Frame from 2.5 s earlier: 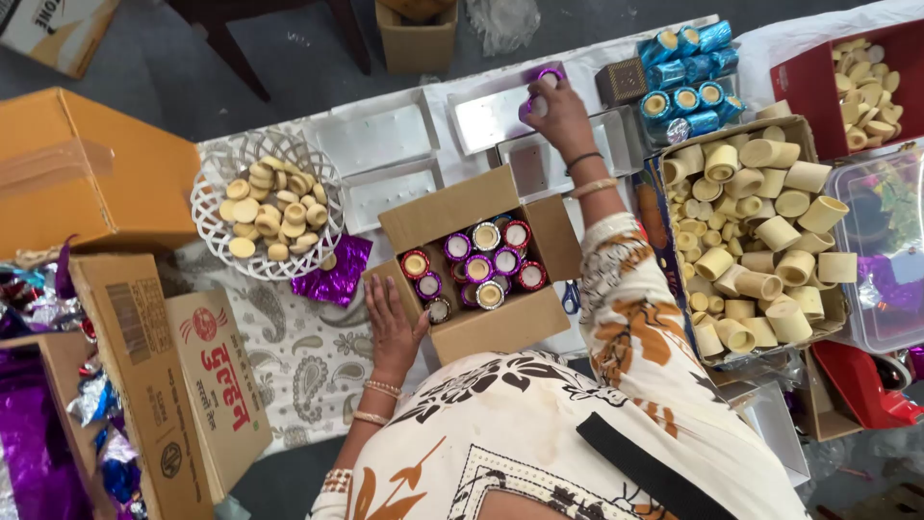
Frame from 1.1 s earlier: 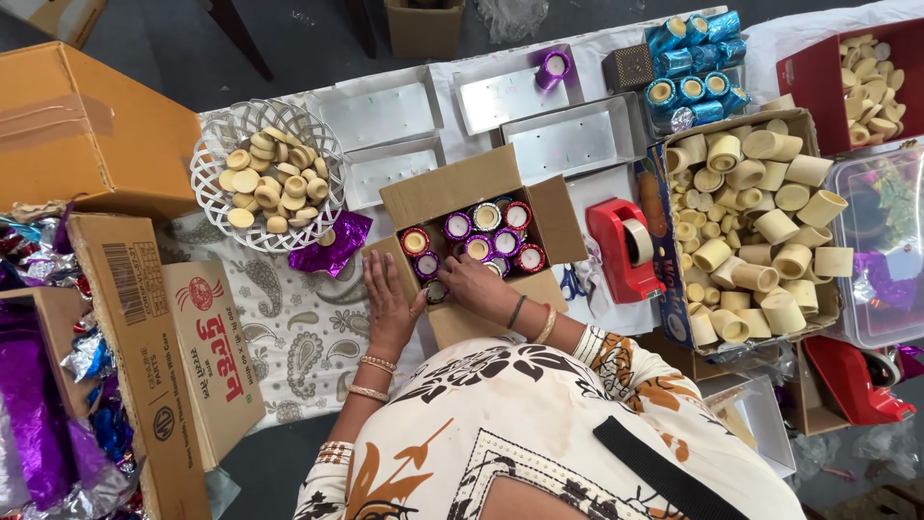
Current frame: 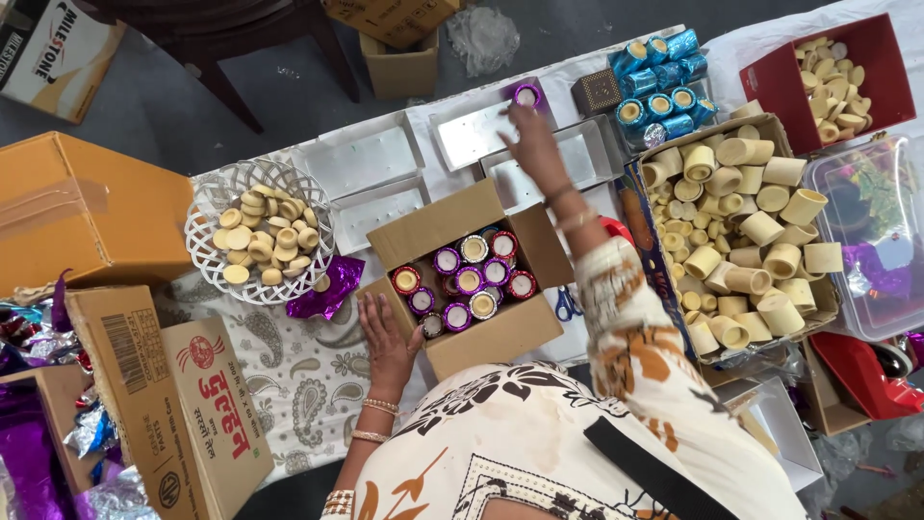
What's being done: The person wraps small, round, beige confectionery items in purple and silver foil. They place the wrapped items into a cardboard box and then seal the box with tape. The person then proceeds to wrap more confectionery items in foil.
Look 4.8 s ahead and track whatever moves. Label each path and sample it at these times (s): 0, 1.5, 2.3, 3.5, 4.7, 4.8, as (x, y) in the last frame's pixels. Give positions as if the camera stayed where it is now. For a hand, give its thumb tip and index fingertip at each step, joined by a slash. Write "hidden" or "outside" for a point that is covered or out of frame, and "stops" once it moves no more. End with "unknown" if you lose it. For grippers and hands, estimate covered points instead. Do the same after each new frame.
small cardboard box: (462, 277) (462, 277) (461, 280) (451, 277) (440, 273) (442, 275)
purple foil-wrapped cup: (525, 97) (439, 267) hidden hidden hidden hidden
left hand: (423, 326)/(380, 295) (420, 324)/(376, 293) (415, 333)/(380, 307) (448, 355)/(432, 310) (395, 283)/(391, 259) (418, 299)/(415, 279)
right hand: (498, 135)/(502, 113) (430, 313)/(420, 283) (446, 278)/(445, 260) (501, 299)/(495, 277) (498, 288)/(479, 269) (494, 286)/(483, 264)

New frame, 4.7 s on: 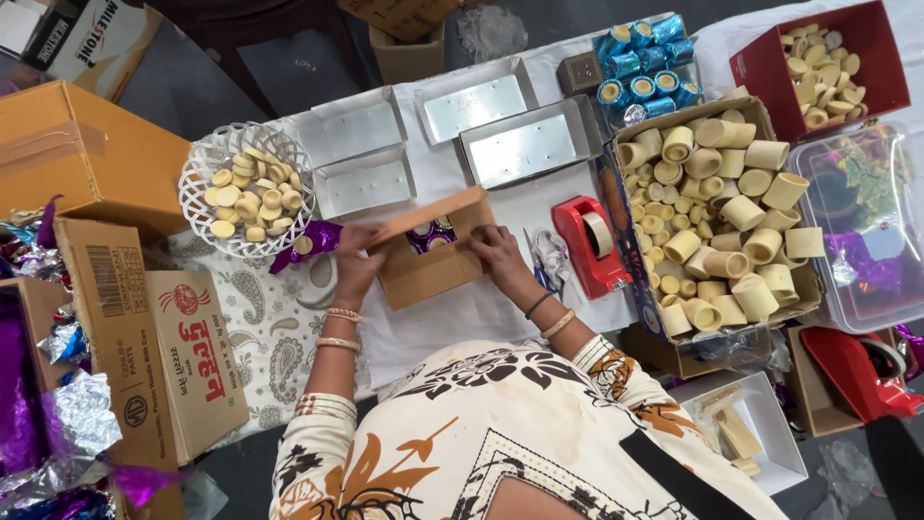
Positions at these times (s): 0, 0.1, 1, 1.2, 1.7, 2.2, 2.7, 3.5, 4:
small cardboard box: (430, 246) (432, 246) (441, 236) (451, 234) (460, 232) (459, 235) (463, 233) stops
left hand: (385, 251)/(381, 226) (406, 267)/(403, 246) (447, 287)/(434, 238) (448, 290)/(445, 237) (448, 286)/(452, 236) stops
right hand: (485, 261)/(466, 240) (480, 257)/(469, 232) (486, 238)/(476, 223) (492, 232)/(485, 219) (499, 229)/(498, 221) (505, 232)/(499, 221) (505, 232)/(502, 222) (530, 270)/(533, 256) (650, 273)/(651, 269)

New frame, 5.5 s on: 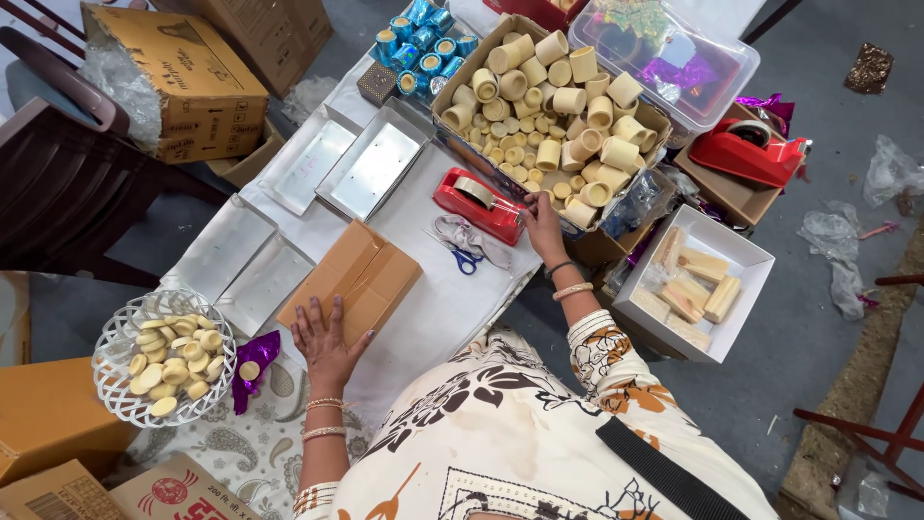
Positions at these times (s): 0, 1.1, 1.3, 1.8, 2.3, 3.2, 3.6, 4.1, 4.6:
strip of clear tape: (511, 207) (517, 218) (521, 231) (484, 251) (390, 243) (381, 253) stops
left hand: (373, 333)/(338, 297) (375, 334)/(338, 299) (377, 334)/(340, 299) (377, 323)/(337, 290) (367, 331)/(328, 298) (334, 328)/(289, 314) (323, 317)/(308, 324) (324, 332)/(304, 333) (322, 350)/(304, 351)
right hand: (523, 209)/(529, 198) (522, 210)/(522, 210) (524, 223)/(523, 224) (475, 254)/(476, 255) (345, 282)/(352, 274) (372, 228)/(376, 215) (366, 248)/(366, 245) (365, 256)/(361, 255) (349, 260)/(345, 260)

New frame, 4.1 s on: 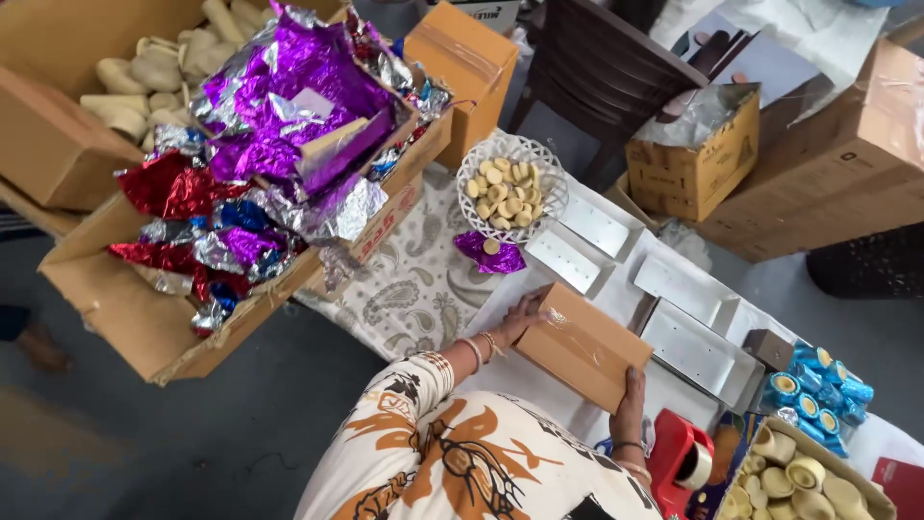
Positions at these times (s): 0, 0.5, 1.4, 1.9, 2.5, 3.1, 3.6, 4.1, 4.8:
small cardboard box: (582, 347) (576, 344) (568, 333) (579, 99) outside (515, 17) (466, 1) stops
strip of clear tape: (577, 334) (577, 334) (583, 224) (589, 128) (574, 27) (537, 19) outside hidden hidden
small round beige lid: (491, 246) (491, 246) (491, 246) (491, 246) (491, 246) (491, 246) (491, 246) (491, 246) (486, 224)
left hand: (549, 317)/(536, 289) (542, 321)/(522, 291) (540, 297)/(528, 257) (547, 33)/(533, 16) outside outside outside (513, 44)/(551, 10) (487, 241)/(495, 224)
right hand: (635, 368)/(626, 358) (634, 356)/(623, 344) (637, 367)/(622, 350) (650, 156)/(638, 141) (618, 23)/(615, 18) (600, 38)/(595, 47) (576, 186)/(581, 181) (552, 374)/(563, 359) (549, 408)/(560, 388)

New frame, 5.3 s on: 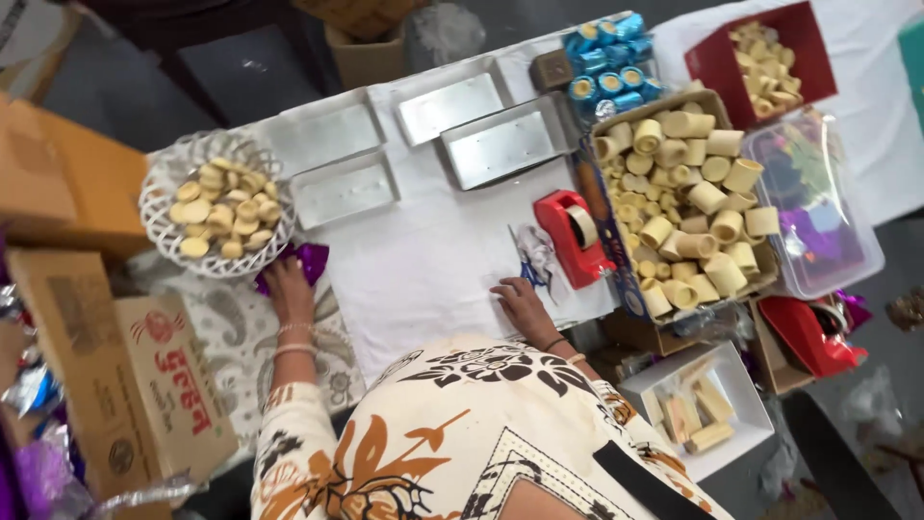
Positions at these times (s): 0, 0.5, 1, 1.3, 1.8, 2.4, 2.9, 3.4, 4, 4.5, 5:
purple foil sheet: (296, 266) (305, 260) (306, 265) (302, 263) (308, 265) (282, 260) (287, 268) (289, 268) (270, 257) stops
small round beige lid: (283, 261) (300, 274) (322, 283) (313, 274) (301, 271) hidden hidden hidden hidden (301, 287) (291, 293)
hollow beige cup: hidden hidden hidden hidden hidden hidden hidden hidden hidden (666, 218) (652, 205)
left hand: (302, 263)/(293, 256) (306, 274)/(300, 264) (325, 286)/(324, 269) (311, 277)/(308, 254) (309, 270)/(303, 257) (288, 267)/(281, 252) (286, 273)/(284, 246) (286, 263)/(281, 243) (288, 292)/(285, 277) (301, 287)/(304, 276) (355, 288)/(360, 283)
right hand: (500, 303)/(493, 290) (602, 246)/(607, 237) (561, 245)/(564, 231) (507, 257)/(504, 245) (405, 274)/(396, 267) (387, 264)/(379, 257) (295, 233)/(276, 230) (297, 233)/(287, 233) (419, 233)/(409, 224) (655, 227)/(670, 217) (644, 204)/(666, 196)

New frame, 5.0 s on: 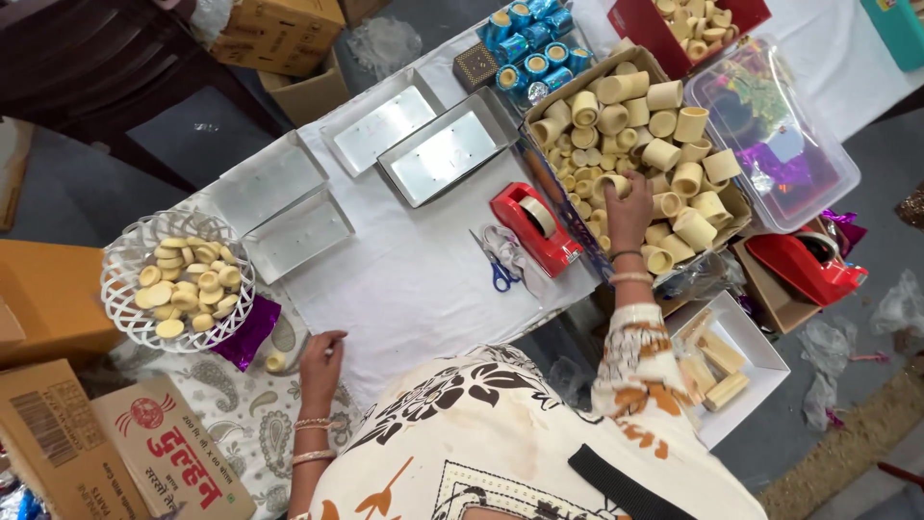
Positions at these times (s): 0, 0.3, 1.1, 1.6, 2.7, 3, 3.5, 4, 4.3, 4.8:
purple foil sheet: (247, 331) (247, 331) (247, 331) (247, 331) (247, 331) (247, 331) (247, 331) (247, 331) (247, 331) (257, 307)
hollow beige cup: (614, 186) (441, 276) (376, 296) (363, 303) (368, 300) (355, 290) (365, 283) (358, 293) stops
small whitish cloth rag: (507, 251) (507, 251) (411, 267) (382, 308) (372, 294) (378, 297) (391, 275) (488, 240) (503, 242) (505, 249)
left hand: (337, 340)/(341, 333) (428, 321)/(411, 270) (396, 307)/(377, 285) (369, 303)/(357, 284) (388, 318)/(375, 293) (358, 289)/(347, 276) (377, 295)/(359, 273) (380, 302)/(360, 280) (344, 307)/(322, 290) (252, 323)/(249, 324)
right hand: (606, 187)/(625, 174) (441, 271)/(452, 263) (417, 278)/(407, 262) (380, 304)/(380, 296) (392, 302)/(370, 302) (376, 292)/(369, 290) (404, 263)/(384, 255) (489, 243)/(476, 235) (509, 253)/(499, 239) (444, 287)/(439, 281)

